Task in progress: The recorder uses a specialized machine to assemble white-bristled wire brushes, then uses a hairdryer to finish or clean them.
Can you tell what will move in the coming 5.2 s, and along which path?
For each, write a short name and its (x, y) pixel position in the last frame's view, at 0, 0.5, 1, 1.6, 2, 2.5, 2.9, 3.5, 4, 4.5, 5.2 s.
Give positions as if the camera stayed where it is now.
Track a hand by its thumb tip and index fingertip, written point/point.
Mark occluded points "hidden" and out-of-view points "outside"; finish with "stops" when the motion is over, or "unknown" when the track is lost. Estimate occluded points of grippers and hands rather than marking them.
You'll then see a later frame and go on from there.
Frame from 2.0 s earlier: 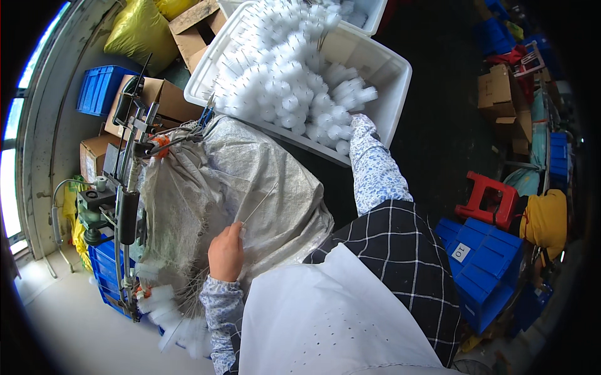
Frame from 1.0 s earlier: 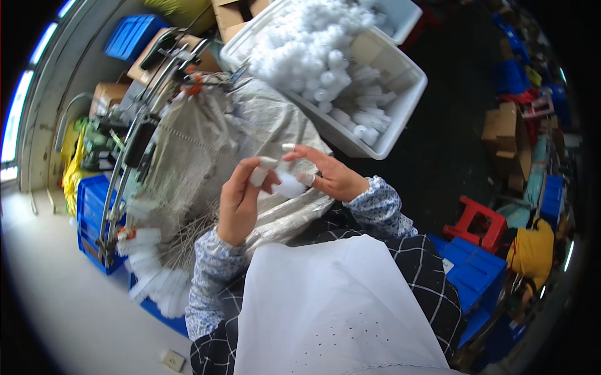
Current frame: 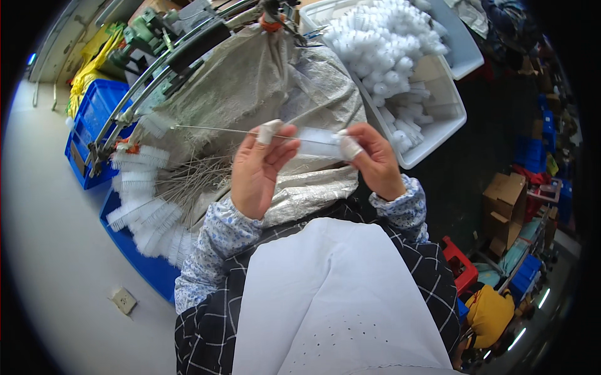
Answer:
single white-bristled wire brush: (293, 140) (481, 149) (173, 131) hidden hidden hidden hidden hidden hidden hidden hidden
bunch of white-bristled wire brushes: (155, 199) (155, 199) (159, 202) (144, 226) (151, 224) (146, 228) (117, 253) (130, 324) (145, 289) (148, 229) (128, 250)
black hairdryer: outside outside outside outside outside outside outside outside outside outside (436, 22)
left hand: (265, 132)/(279, 123) (196, 194)/(208, 187) (194, 184)/(200, 176) (173, 214)/(183, 188) (176, 217)/(186, 198) (177, 216)/(185, 199) (135, 253)/(136, 230) (139, 318)/(139, 306) (150, 279)/(153, 270) (181, 250)/(181, 226) (187, 253)/(186, 243)
right hand: (351, 148)/(345, 135) (501, 166)/(502, 159) (197, 154)/(192, 142) (185, 212)/(171, 202) (186, 214)/(176, 192) (180, 212)/(182, 202) (237, 70)/(239, 37) (255, 17)/(267, 15) outside outside/(402, 7) (373, 33)/(380, 31)

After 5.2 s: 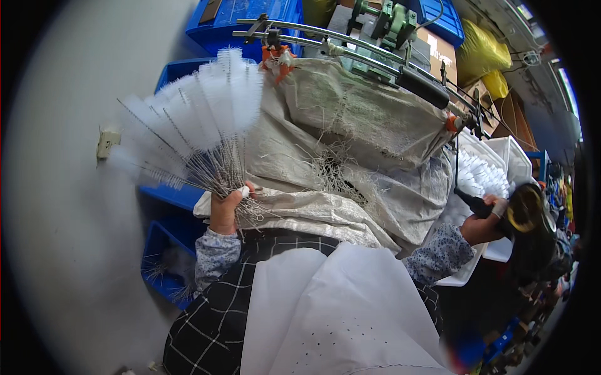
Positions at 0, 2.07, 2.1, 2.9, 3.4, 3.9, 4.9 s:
bunch of white-bristled wire brushes: (197, 131) (199, 139) (198, 139) (207, 132) (227, 139) (226, 133) (226, 127)
black hairdryer: (528, 230) (431, 137) (432, 141) (434, 133) (446, 144) (436, 168) (433, 131)
left hand: (242, 192)/(244, 182) (231, 193)/(223, 186) (231, 192)/(224, 186) (235, 195)/(233, 185) (242, 200)/(242, 188) (245, 189)/(244, 179) (238, 194)/(235, 175)
right hand: (499, 202)/(501, 203) (421, 166)/(429, 150) (420, 167)/(429, 150) (423, 161)/(431, 143) (435, 170)/(441, 160) (435, 189)/(439, 174) (422, 161)/(428, 150)

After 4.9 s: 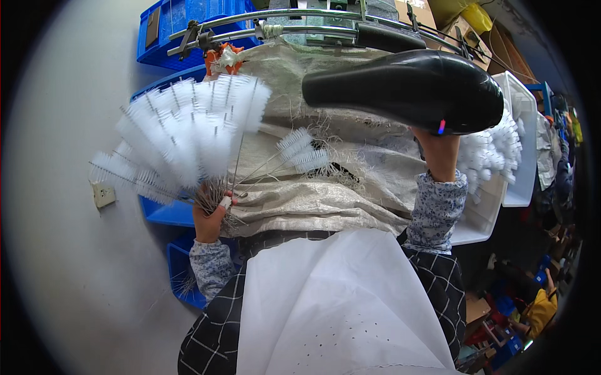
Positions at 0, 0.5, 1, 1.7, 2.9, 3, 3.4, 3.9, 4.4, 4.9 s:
bunch of white-bristled wire brushes: (195, 142) (202, 144) (206, 147) (214, 150) (216, 141) (215, 144) (210, 146) (210, 147) (217, 145) (221, 151)
black hairdryer: (415, 91) (416, 114) (427, 100) (439, 109) (432, 92) (427, 108) (418, 101) (415, 97) (415, 101) (417, 96)
left hand: (225, 204)/(218, 186) (230, 202)/(222, 181) (231, 204)/(224, 184) (237, 211)/(224, 187) (234, 213)/(237, 195) (236, 213)/(238, 193) (235, 210)/(226, 178) (234, 215)/(236, 186) (235, 214)/(231, 180) (233, 219)/(233, 186)
right hand: (410, 127)/(415, 113) (415, 142)/(421, 124) (421, 133)/(429, 118) (431, 139)/(439, 121) (427, 129)/(434, 114) (423, 130)/(431, 114) (413, 134)/(420, 115) (413, 123)/(422, 105) stops

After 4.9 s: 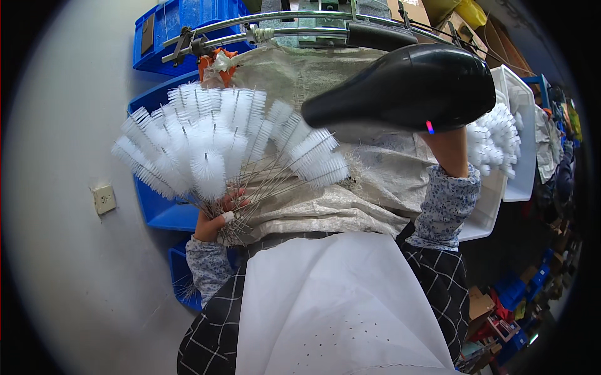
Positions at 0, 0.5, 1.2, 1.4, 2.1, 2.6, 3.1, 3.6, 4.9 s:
bunch of white-bristled wire brushes: (216, 150) (219, 149) (216, 145) (210, 148) (215, 143) (220, 138) (221, 140) (224, 138) (235, 139)
black hairdryer: (411, 89) (401, 80) (394, 89) (392, 92) (409, 109) (401, 81) (411, 91) (428, 79) (401, 86)
left hand: (229, 218)/(228, 185) (233, 216)/(232, 188) (233, 210)/(221, 183) (237, 214)/(224, 183) (233, 197)/(226, 183) (224, 184)/(226, 174) (240, 190)/(228, 181) (233, 187)/(230, 182) (224, 178)/(240, 170)
right hand: (409, 119)/(418, 100) (405, 115)/(410, 104) (392, 129)/(396, 110) (397, 127)/(401, 111) (413, 137)/(417, 120) (400, 122)/(408, 100) (410, 130)/(418, 106) (423, 116)/(438, 94) (400, 109)/(417, 75)

